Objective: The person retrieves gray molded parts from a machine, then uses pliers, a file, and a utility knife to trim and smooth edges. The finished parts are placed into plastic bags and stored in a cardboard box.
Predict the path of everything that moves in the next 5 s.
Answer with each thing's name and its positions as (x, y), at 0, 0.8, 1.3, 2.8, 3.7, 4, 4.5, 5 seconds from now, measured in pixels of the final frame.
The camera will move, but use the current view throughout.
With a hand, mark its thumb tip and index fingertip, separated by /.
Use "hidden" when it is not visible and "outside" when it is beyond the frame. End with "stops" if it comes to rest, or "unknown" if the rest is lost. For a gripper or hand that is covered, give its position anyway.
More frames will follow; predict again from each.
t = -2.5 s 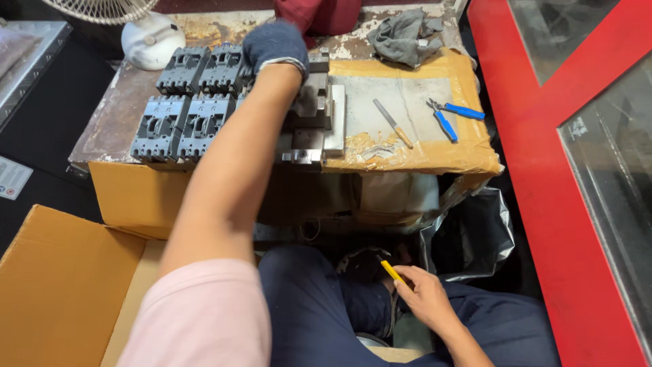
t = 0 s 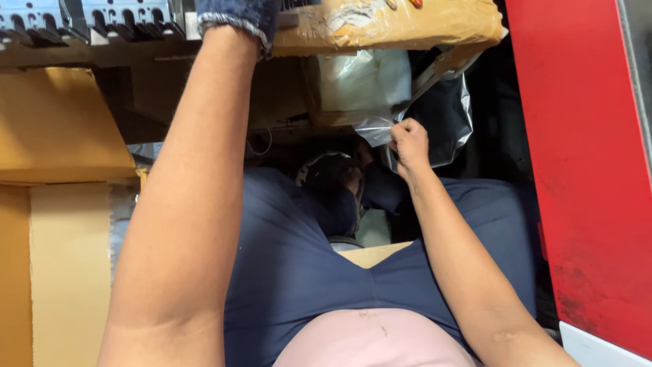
gray molded plastic housing: hidden (377, 239) (341, 195) (349, 198) (344, 188) (360, 208) (361, 218) (339, 193)
clear plastic bag: (375, 131) (407, 182) (371, 193) (380, 209) (369, 196) (394, 177) (411, 164) (397, 155)
left hand: (270, 9)/(259, 1) (349, 217)/(386, 204) (324, 193)/(342, 175) (331, 183)/(347, 183) (331, 181)/(338, 169) (342, 206)/(353, 192) (341, 212)/(352, 204) (326, 194)/(335, 178)
right hand: (392, 129)/(394, 131) (428, 198)/(434, 198) (395, 227)/(401, 215) (380, 187)/(382, 204) (387, 179)/(374, 184) (416, 166)/(404, 176) (436, 157)/(419, 170) (408, 169)/(396, 178)

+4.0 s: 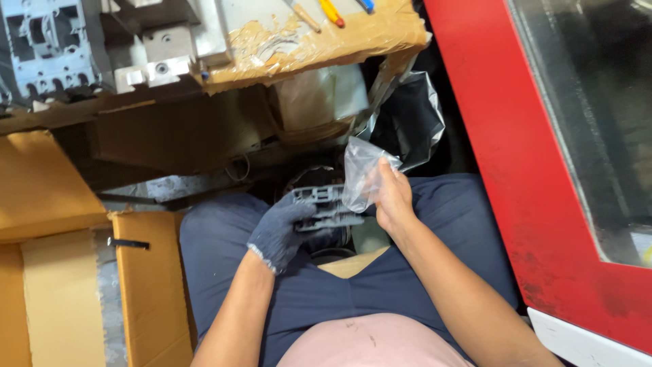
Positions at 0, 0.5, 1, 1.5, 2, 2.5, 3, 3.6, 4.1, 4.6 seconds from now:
gray molded plastic housing: (326, 207) (330, 216) (306, 196) (304, 186) (310, 184) (308, 186) (316, 184) (337, 189) (338, 208) (340, 227)
clear plastic bag: (365, 173) (377, 158) (360, 152) (359, 158) (351, 161) (340, 171) (324, 178) (336, 185) (338, 208) (340, 225)
left hand: (309, 207)/(320, 193) (311, 213)/(322, 205) (294, 198)/(303, 183) (295, 195)/(292, 168) (295, 191)/(300, 169) (292, 189)/(293, 168) (318, 194)/(303, 170) (335, 204)/(323, 175) (343, 209)/(345, 188) (307, 188)/(317, 176)
right hand: (384, 159)/(374, 171) (399, 148)/(386, 162) (371, 163)/(364, 173) (363, 170)/(360, 179) (356, 174)/(344, 180) (345, 182)/(343, 204) (335, 189)/(346, 188) (356, 177)/(358, 186) (348, 195)/(348, 186) (343, 191)/(315, 215)

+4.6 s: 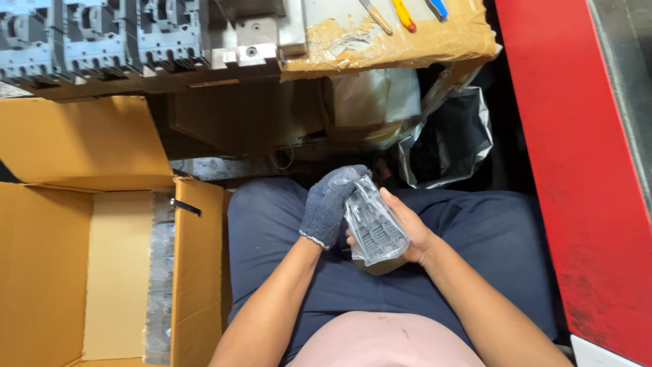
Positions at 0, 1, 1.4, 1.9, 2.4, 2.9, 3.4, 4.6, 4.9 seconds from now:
gray molded plastic housing: (375, 224) (371, 190) (116, 195) (96, 199) (104, 188) (99, 198) stops
clear plastic bag: (375, 222) (371, 188) (114, 194) (96, 199) (104, 188) (99, 198) stops
left hand: (351, 181)/(361, 171) (365, 196)/(356, 159) (110, 208)/(84, 188) (97, 203)/(96, 201) (87, 198)/(75, 218) (339, 217)/(341, 204) (386, 238)/(385, 234) (405, 226)/(405, 219) (405, 227)/(406, 219)
right hand: (384, 190)/(353, 209) (362, 219)/(382, 186) (369, 185)/(367, 174) (367, 188)/(369, 176) (370, 182)/(372, 172) (392, 160)/(391, 158) (385, 172)/(388, 166) (371, 188)/(374, 178) (369, 189)/(374, 178)

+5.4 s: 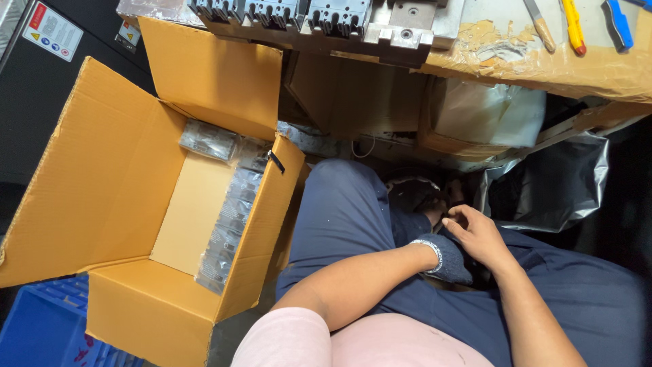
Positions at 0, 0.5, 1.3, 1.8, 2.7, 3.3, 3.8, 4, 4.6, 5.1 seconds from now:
left hand: (468, 275)/(467, 264) (468, 277)/(467, 265) (462, 274)/(462, 265) (459, 275)/(458, 266) (451, 277)/(450, 269) (448, 281)/(447, 272) stops
right hand: (445, 222)/(451, 212) (444, 223)/(450, 212) (443, 224)/(449, 214) (442, 226)/(447, 216) (439, 228)/(446, 219) (436, 230)/(442, 221) stops

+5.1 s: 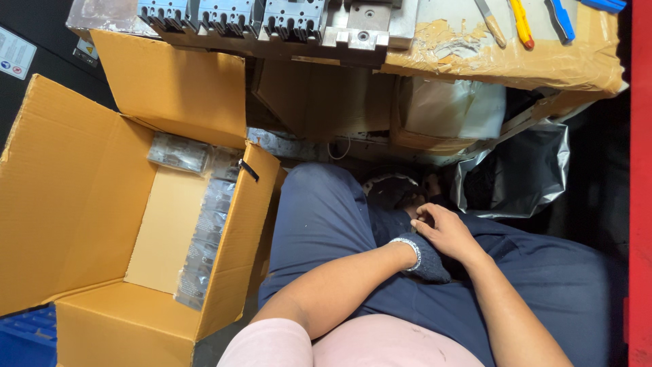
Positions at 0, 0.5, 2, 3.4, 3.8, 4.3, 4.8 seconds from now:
red sliding machine door with window: (641, 183) (641, 183) (641, 183) outside outside outside outside
left hand: (427, 270)/(427, 263) (427, 272)/(427, 264) (430, 274)/(433, 268) outside outside outside outside
right hand: (413, 223)/(420, 213) (413, 224)/(419, 213) (413, 224)/(419, 212) outside outside outside outside

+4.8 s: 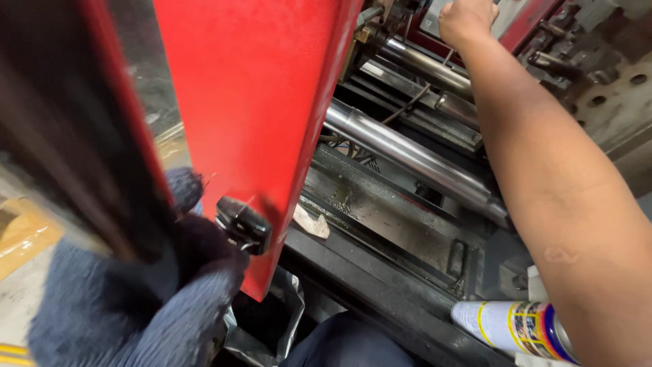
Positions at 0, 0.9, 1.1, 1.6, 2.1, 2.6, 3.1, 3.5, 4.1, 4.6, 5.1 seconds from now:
blue-handled cutting pliers: (58, 323) (58, 323) (58, 323) (58, 323) (58, 323) (88, 294) outside outside outside outside outside
red sliding machine door with window: (173, 112) outside outside hidden hidden hidden hidden hidden hidden hidden hidden
gray molded plastic housing with sprue: (399, 86) (325, 303) outside outside outside outside outside outside outside outside outside
left hand: (234, 238)/(188, 174) (160, 304)/(143, 248) outside/(200, 327) unknown
right hand: (453, 6)/(458, 5) (343, 309)/(332, 290) outside outside outside (98, 308)/(89, 275) outside outside outside outside outside

